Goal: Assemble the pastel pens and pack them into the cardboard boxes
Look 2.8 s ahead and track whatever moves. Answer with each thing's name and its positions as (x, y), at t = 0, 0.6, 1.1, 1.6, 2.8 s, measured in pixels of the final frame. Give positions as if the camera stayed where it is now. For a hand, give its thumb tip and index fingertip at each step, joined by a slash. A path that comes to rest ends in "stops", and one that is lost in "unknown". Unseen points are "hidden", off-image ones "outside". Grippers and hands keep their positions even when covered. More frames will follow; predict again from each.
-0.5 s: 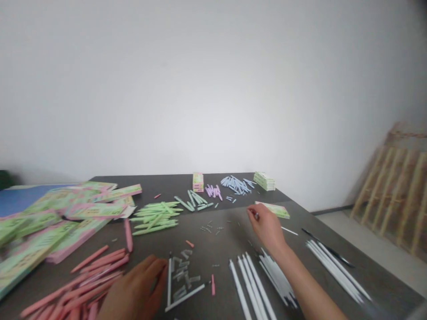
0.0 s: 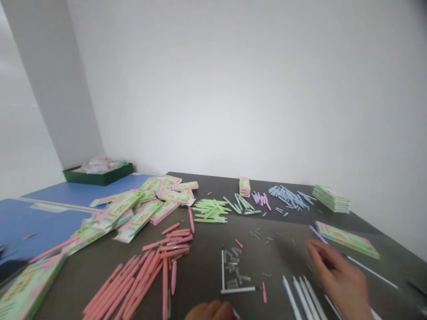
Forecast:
pink pen: (165, 288) (165, 288) (164, 279) (176, 302) (244, 252)
right hand: (310, 251)/(311, 245) (267, 276)/(263, 267) (171, 317)/(167, 291) (189, 299)/(182, 294) (260, 221)/(256, 224)

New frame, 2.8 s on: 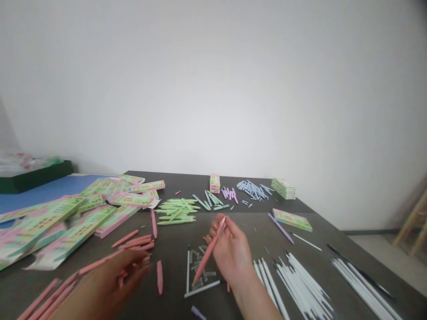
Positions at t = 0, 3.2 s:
pink pen: (209, 252) (181, 297)
right hand: (225, 216)/(222, 220) (177, 258)/(177, 243)

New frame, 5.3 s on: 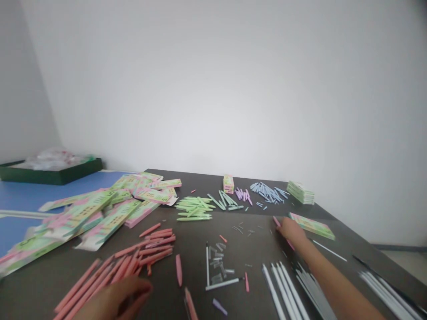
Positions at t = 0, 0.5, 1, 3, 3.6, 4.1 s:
pink pen: hidden hidden hidden (148, 311) (217, 272) (224, 269)
left hand: (149, 286)/(150, 287) (157, 262)/(164, 258) (132, 250)/(133, 259) outside outside/(74, 316) (132, 290)/(134, 282)
right hand: (278, 226)/(281, 225) (244, 231)/(241, 227) (181, 281)/(170, 269) (152, 301)/(147, 275) (227, 238)/(231, 230) (228, 233)/(230, 223)

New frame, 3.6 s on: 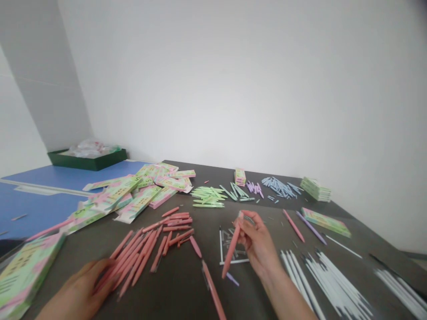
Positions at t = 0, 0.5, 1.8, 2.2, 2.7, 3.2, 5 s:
pink pen: (232, 246) (239, 244) (251, 213) (249, 213) (248, 216) (247, 218) hidden
left hand: (114, 273)/(118, 268) (163, 252)/(163, 247) (247, 205)/(245, 206) (240, 206)/(242, 208) (241, 208)/(241, 209) (237, 210)/(237, 210) (251, 216)/(246, 212)
right hand: (241, 219)/(244, 214) (243, 214)/(244, 208) (262, 212)/(260, 227) (256, 216)/(256, 217) (260, 213)/(257, 224) (257, 219)/(257, 222) unknown

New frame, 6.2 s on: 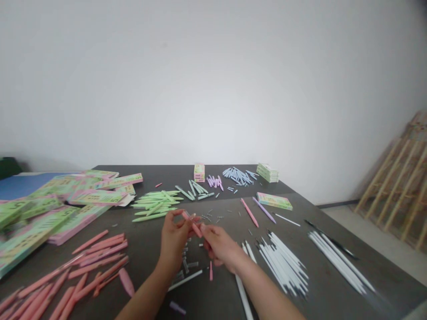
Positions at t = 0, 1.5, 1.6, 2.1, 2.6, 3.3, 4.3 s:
pink pen: (195, 228) (194, 224) (191, 222) (213, 219) (237, 218) (214, 237) (214, 236)
left hand: (196, 215)/(185, 213) (199, 219)/(195, 217) (194, 213)/(190, 216) (203, 219)/(204, 216) (197, 219)/(196, 221) (31, 252)/(32, 247) (110, 267)/(102, 280)

